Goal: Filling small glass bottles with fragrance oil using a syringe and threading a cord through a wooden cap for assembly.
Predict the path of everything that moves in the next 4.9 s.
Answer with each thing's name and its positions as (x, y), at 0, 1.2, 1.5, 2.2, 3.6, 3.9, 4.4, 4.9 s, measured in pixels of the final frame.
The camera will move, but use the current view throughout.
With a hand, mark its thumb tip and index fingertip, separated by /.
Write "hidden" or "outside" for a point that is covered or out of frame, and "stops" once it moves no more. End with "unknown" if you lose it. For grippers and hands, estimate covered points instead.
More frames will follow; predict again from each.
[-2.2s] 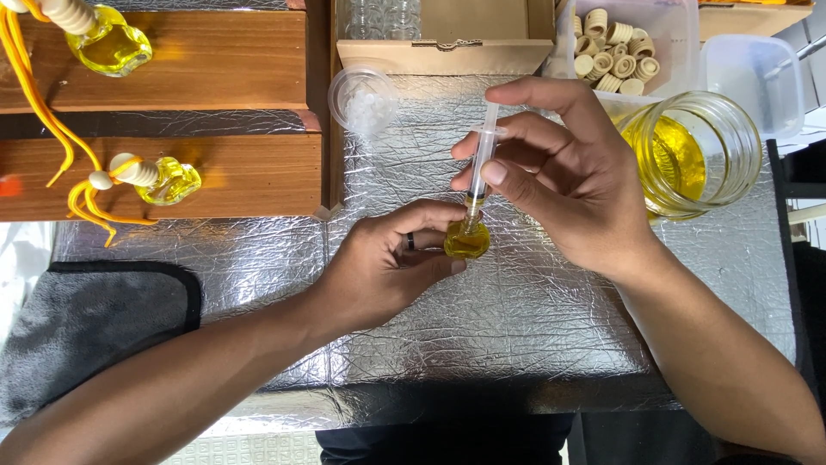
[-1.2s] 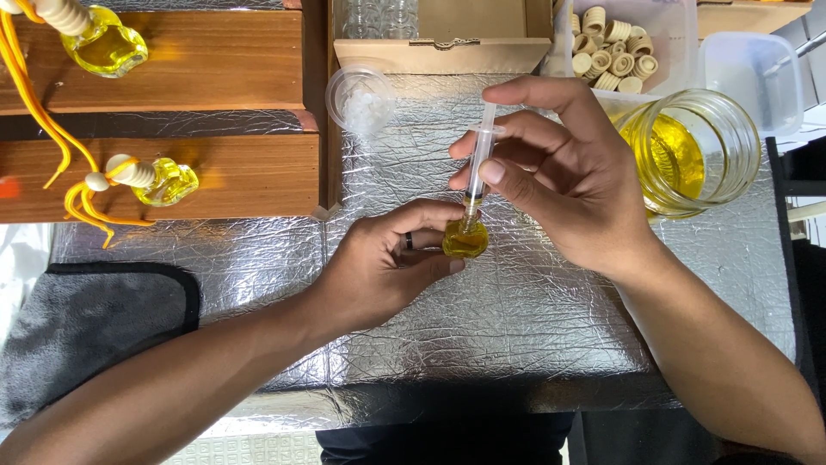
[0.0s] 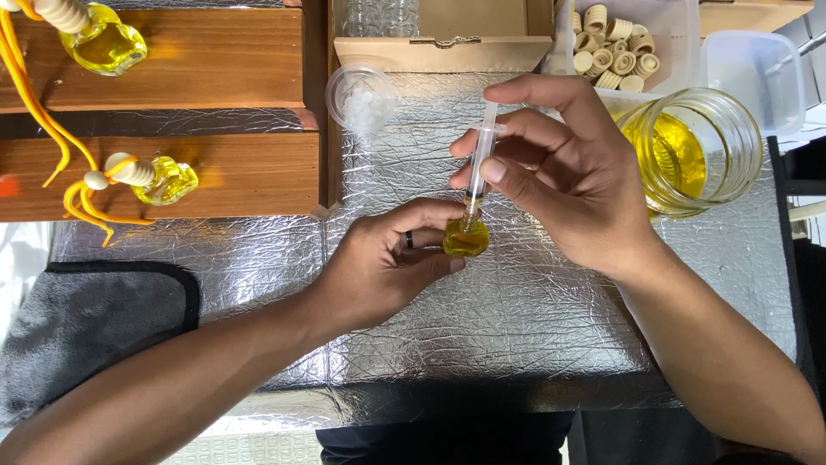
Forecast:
right hand: (486, 171)/(498, 105) (486, 171)/(499, 104) (486, 172)/(499, 105) (486, 172)/(499, 105) (486, 172)/(494, 104) (485, 167)/(489, 94) (480, 166)/(493, 78) (480, 163)/(491, 84)

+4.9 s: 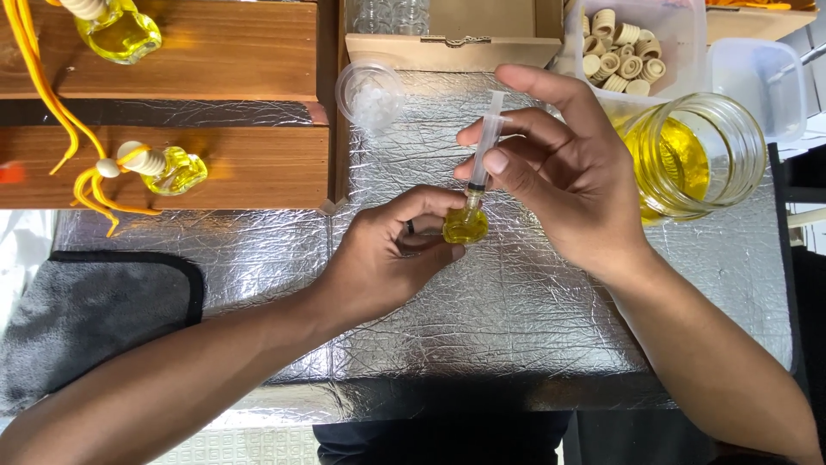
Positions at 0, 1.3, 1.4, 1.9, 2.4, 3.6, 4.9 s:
clear plastic syringe: (485, 147) (554, 144) (684, 93) (811, 80) (777, 106) outside hidden
large glass jar of yellow oil: (688, 156) (688, 156) (688, 156) (688, 156) (688, 156) (688, 156) (717, 180)
left hand: (465, 255)/(472, 212) (467, 249)/(475, 220) (465, 251)/(473, 217) (464, 247)/(473, 210) (460, 245)/(469, 210) (463, 242)/(464, 194) (463, 241)/(462, 194)
right hand: (492, 161)/(504, 82) (569, 163)/(553, 95) (705, 82)/(676, 28) (776, 88)/outside (756, 120)/outside (798, 69)/outside (689, 252)/outside

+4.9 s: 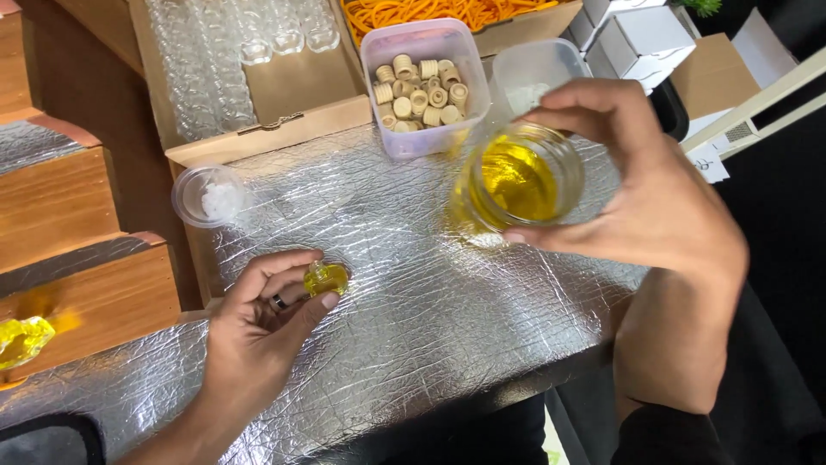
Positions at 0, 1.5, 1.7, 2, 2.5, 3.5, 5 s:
small glass bottle of yellow oil: (327, 279) (322, 285) (318, 289) (318, 294) (322, 289) (315, 192) (314, 196)
large glass jar of yellow oil: (514, 185) (532, 150) stops
left hand: (332, 304)/(317, 261) (330, 307)/(314, 270) (328, 310)/(310, 270) (331, 313)/(300, 264) (332, 313)/(298, 263) (363, 345)/(376, 324) (360, 340)/(374, 322)
right hand: (521, 253)/(554, 100) (569, 166)/(603, 46) (525, 207)/(507, 156) (357, 290)/(347, 266) (342, 296)/(328, 274) (328, 197)/(323, 183) (329, 200)/(317, 181)

